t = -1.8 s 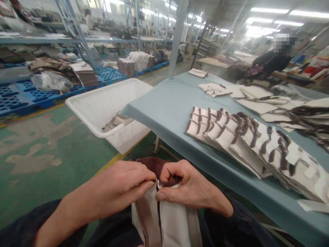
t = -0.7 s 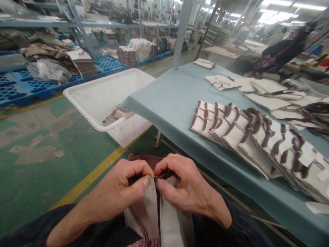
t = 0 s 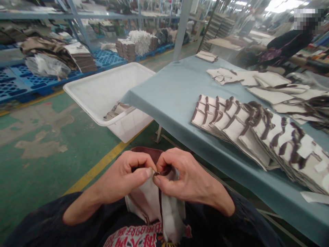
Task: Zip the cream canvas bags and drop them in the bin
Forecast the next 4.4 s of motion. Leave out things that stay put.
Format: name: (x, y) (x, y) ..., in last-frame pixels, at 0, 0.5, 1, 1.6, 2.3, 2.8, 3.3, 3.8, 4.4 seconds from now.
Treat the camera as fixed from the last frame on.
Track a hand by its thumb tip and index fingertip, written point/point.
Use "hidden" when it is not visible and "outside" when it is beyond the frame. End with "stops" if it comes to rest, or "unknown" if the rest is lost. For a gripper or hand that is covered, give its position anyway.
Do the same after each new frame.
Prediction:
cream canvas bag with brown trim: (155, 196) (157, 195) (158, 191) (155, 191) (152, 187) (151, 193) (153, 191) (156, 187) (157, 192)
left hand: (151, 172)/(150, 183) (156, 177)/(149, 179) (151, 175)/(149, 182) (149, 174)/(146, 185) (156, 172)/(147, 182) (147, 185)/(143, 193) (142, 177)/(140, 182) (154, 165)/(146, 176) (148, 174)/(143, 185)
right hand: (156, 176)/(162, 178) (157, 178)/(160, 175) (160, 173)/(161, 176) (157, 171)/(159, 182) (164, 166)/(165, 182) (163, 176)/(161, 182) (158, 171)/(155, 176) (152, 176)/(155, 165) (150, 180)/(157, 172)

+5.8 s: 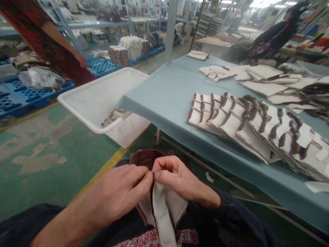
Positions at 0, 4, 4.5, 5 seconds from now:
cream canvas bag with brown trim: (158, 198) hidden (163, 151) (174, 171)

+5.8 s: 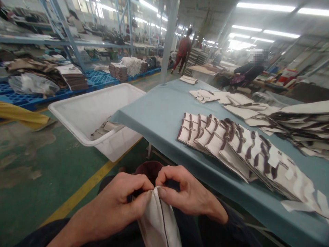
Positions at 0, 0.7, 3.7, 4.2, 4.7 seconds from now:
cream canvas bag with brown trim: (157, 209) (153, 216) hidden hidden (143, 208)
white fabric strip: (247, 140) (247, 140) (245, 118) (191, 157) (148, 198)
left hand: (146, 191)/(148, 205) (152, 199)/(143, 208) unknown
right hand: (157, 192)/(162, 197) (150, 199)/(160, 200) (241, 118)/(242, 120) (194, 146)/(191, 152) (139, 190)/(149, 193)

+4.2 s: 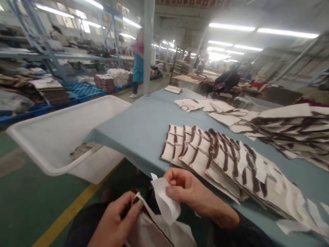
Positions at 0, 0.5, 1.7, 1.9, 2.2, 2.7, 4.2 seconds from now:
white fabric strip: (166, 200) outside outside outside outside outside outside
right hand: (163, 191)/(167, 188) outside outside outside outside outside outside

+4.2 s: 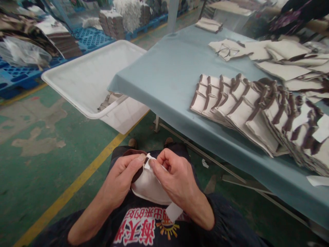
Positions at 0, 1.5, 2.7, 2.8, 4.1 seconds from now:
cream canvas bag with brown trim: (148, 184) (142, 195) (143, 188) (142, 188) (143, 203)
white fabric strip: (163, 189) (161, 206) (149, 214) (150, 212) (147, 232)
left hand: (147, 159)/(145, 174) (144, 186)/(152, 195) (132, 183)/(144, 188) (132, 181)/(143, 187) (139, 206)/(129, 213)
right hand: (151, 162)/(159, 171) (137, 171)/(161, 180) (148, 184)/(160, 189) (151, 182)/(159, 187) (159, 201)/(155, 209)

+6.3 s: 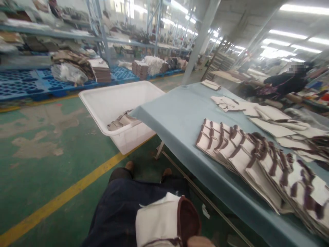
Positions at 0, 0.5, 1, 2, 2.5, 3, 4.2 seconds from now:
cream canvas bag with brown trim: (205, 135) (205, 135) (205, 135) (186, 139) (176, 160) (162, 192) (159, 206)

